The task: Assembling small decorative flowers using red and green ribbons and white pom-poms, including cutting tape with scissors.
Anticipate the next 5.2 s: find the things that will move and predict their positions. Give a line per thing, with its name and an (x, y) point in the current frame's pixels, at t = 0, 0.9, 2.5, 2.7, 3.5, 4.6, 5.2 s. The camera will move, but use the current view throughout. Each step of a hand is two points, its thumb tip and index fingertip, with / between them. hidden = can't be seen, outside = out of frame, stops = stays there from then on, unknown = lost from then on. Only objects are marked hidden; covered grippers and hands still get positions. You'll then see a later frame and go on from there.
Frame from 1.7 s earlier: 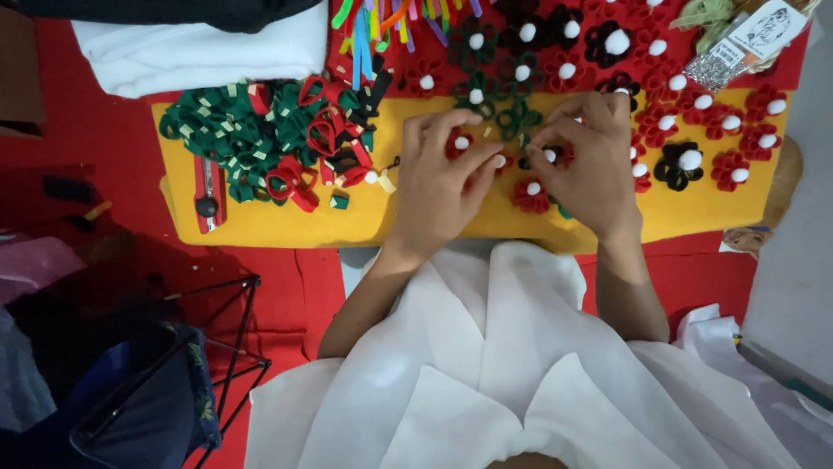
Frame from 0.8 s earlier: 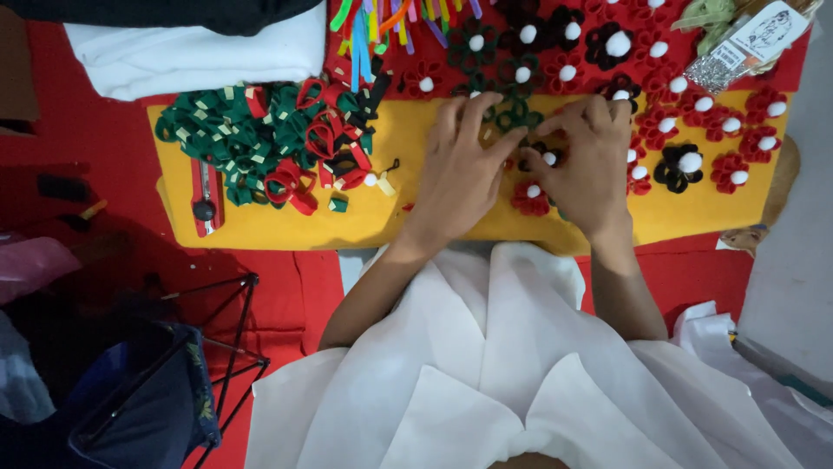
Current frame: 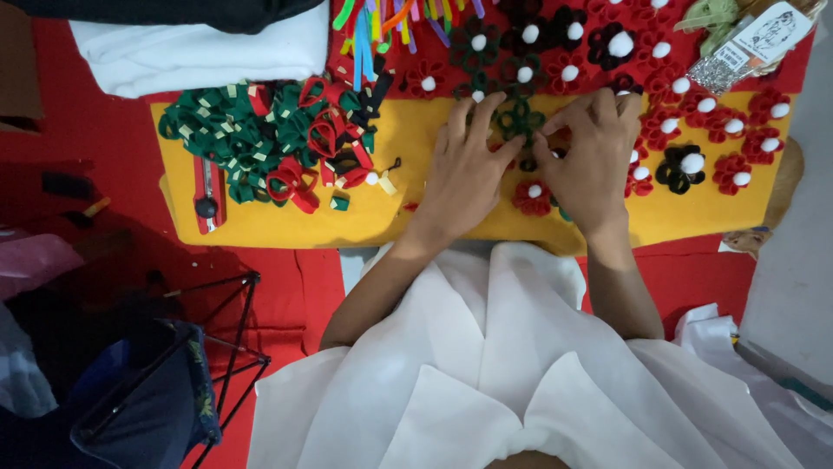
left hand: (491, 157)/(521, 143) (463, 144)/(491, 124) (381, 167)/(395, 150) (370, 167)/(383, 149) (377, 167)/(390, 149) (455, 209)/(452, 168) (455, 208)/(453, 170)
right hand: (540, 132)/(552, 134) (552, 103)/(537, 106) unknown

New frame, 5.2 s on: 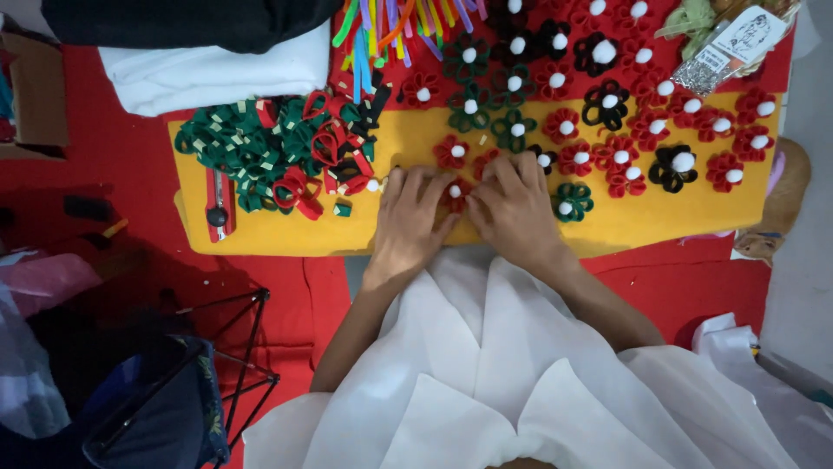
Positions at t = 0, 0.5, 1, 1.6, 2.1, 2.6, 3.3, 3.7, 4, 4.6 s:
green ribbon loop: hidden hidden hidden hidden hidden hidden (317, 136) (382, 164) (359, 151) (371, 156)
left hand: (455, 215)/(451, 178) (457, 215)/(451, 176) (460, 218)/(457, 185) (466, 217)/(462, 189) (340, 162)/(324, 147) (294, 144)/(278, 132) (309, 144)/(303, 155) (371, 163)/(368, 174) (357, 159)/(355, 167) (364, 150)/(374, 161)
right hand: (467, 191)/(480, 198) (478, 189)/(478, 187) (469, 195)/(483, 199) (479, 188)/(488, 191) (505, 183)/(511, 189) (488, 207)/(492, 214) (477, 205)/(482, 209) (413, 191)/(412, 157) (405, 145)/(397, 130) (378, 165)/(370, 152)

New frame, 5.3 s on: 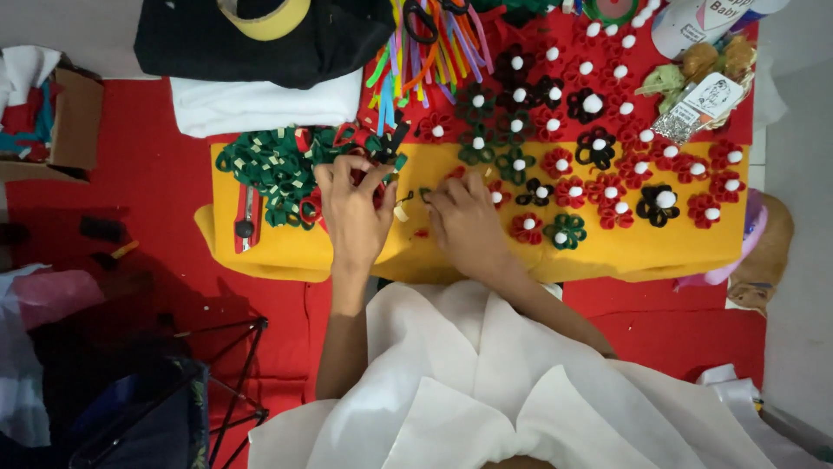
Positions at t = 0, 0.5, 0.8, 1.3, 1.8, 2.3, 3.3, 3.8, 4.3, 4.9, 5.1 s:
green ribbon loop: hidden hidden hidden hidden hidden hidden hidden hidden (290, 185) (378, 176) (398, 177)
left hand: (390, 182)/(388, 171) (394, 186)/(380, 183) (386, 179)/(378, 181) (428, 185)/(424, 186) (430, 205)/(419, 182) (419, 207)/(420, 184) (428, 209)/(430, 181) (356, 181)/(352, 174) (296, 171)/(294, 169) (369, 173)/(375, 171) (386, 180)/(388, 175)
right hand: (433, 205)/(430, 200) (471, 199)/(462, 196) (482, 203)/(474, 200) (438, 188)/(436, 179) (450, 179)/(455, 179) (449, 182)/(455, 186) (438, 185)/(446, 189) (471, 163)/(467, 164) (504, 173)/(496, 177) (433, 189)/(430, 174) (403, 181)/(398, 161)

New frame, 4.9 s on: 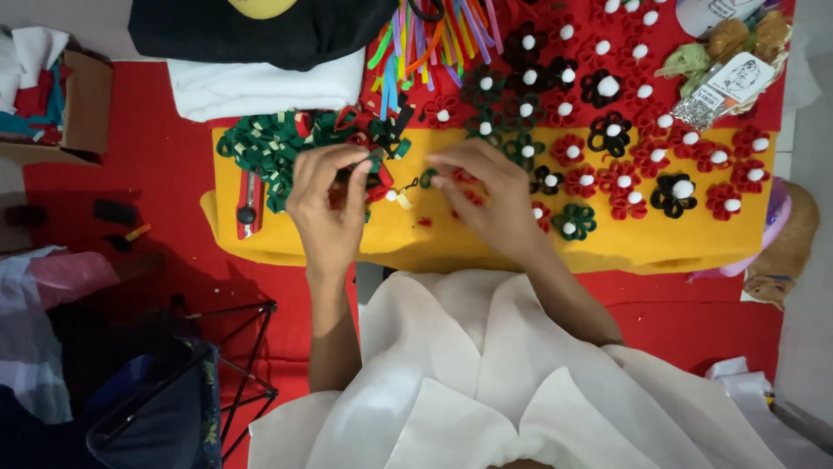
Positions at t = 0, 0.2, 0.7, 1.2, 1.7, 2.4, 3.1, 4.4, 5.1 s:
green ribbon loop: (374, 162) (394, 163) (400, 148) (412, 158) (416, 167) stops
green ribbon loop: hidden hidden hidden hidden hidden hidden hidden (346, 161) (424, 147)
left hand: (364, 158)/(370, 156) (382, 166)/(384, 161) (361, 162)/(364, 150) (396, 180)/(396, 160) (398, 177)/(398, 156) (411, 175)/(417, 170) (425, 173)/(421, 169) (341, 171)/(332, 168) (322, 157)/(303, 136)
right hand: (431, 175)/(427, 160) (399, 166)/(393, 145) (408, 145)/(400, 133) (422, 153)/(414, 151) (418, 157)/(411, 165) (439, 174)/(445, 171) (441, 169)/(444, 171) (398, 182)/(392, 157) (433, 143)/(427, 147)

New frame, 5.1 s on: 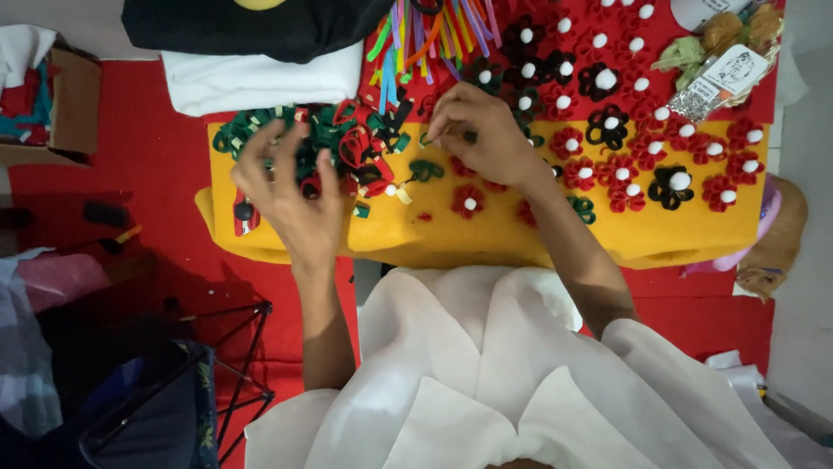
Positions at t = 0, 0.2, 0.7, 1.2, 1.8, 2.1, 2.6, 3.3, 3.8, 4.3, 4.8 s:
green ribbon loop: (426, 138) (426, 141) (428, 155) (437, 153) (436, 164) stops
green ribbon loop: (401, 142) (401, 142) (401, 142) (401, 142) (401, 142) (401, 142) (401, 142) (401, 142) (401, 142) (410, 148) (418, 155)
left hand: (324, 147)/(305, 127) (394, 164)/(383, 145) (420, 156)/(422, 155) (438, 191)/(425, 155) (434, 185)/(424, 155) (439, 184)/(429, 154) (436, 180)/(428, 156) (328, 155)/(326, 153) (320, 136)/(319, 139) (396, 149)/(404, 154) (409, 138)/(411, 155)
right hand: (434, 135)/(428, 139) (435, 134)/(429, 140) (437, 157)/(440, 150) (446, 153)/(448, 150) (443, 162)/(443, 163) (450, 160)/(447, 157) (438, 156)/(442, 156) (462, 142)/(460, 140) (477, 158)/(476, 157) (457, 164)/(456, 157) (464, 161)/(460, 158)

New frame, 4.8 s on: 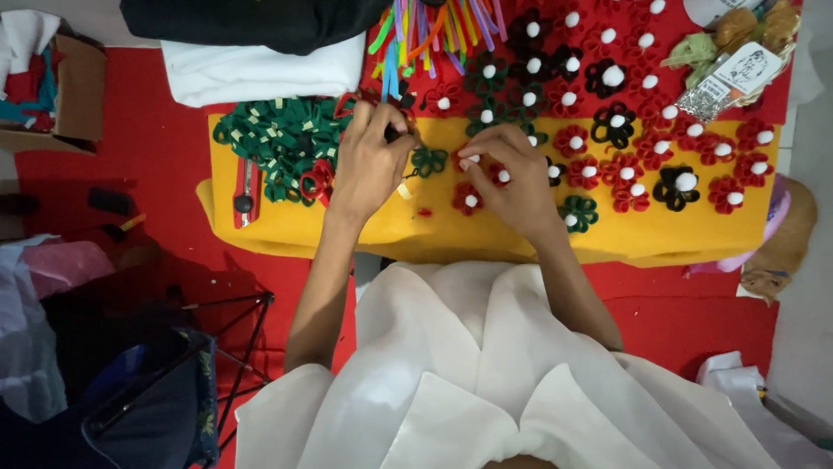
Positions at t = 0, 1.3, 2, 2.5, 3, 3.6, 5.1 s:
green ribbon loop: hidden hidden (284, 130) (406, 147) (396, 147) (431, 140) (430, 149)
left hand: (409, 133)/(412, 149) (290, 128)/(289, 125) (298, 106)/(293, 107) (410, 160)/(401, 153) (385, 152)/(387, 142) (319, 129)/(293, 102) (405, 155)/(411, 156)
right hand: (464, 157)/(460, 154) (470, 143)/(463, 134) (446, 164)/(444, 153) (419, 148)/(417, 121) (402, 148)/(400, 138) (434, 132)/(432, 131) (442, 153)/(444, 145)

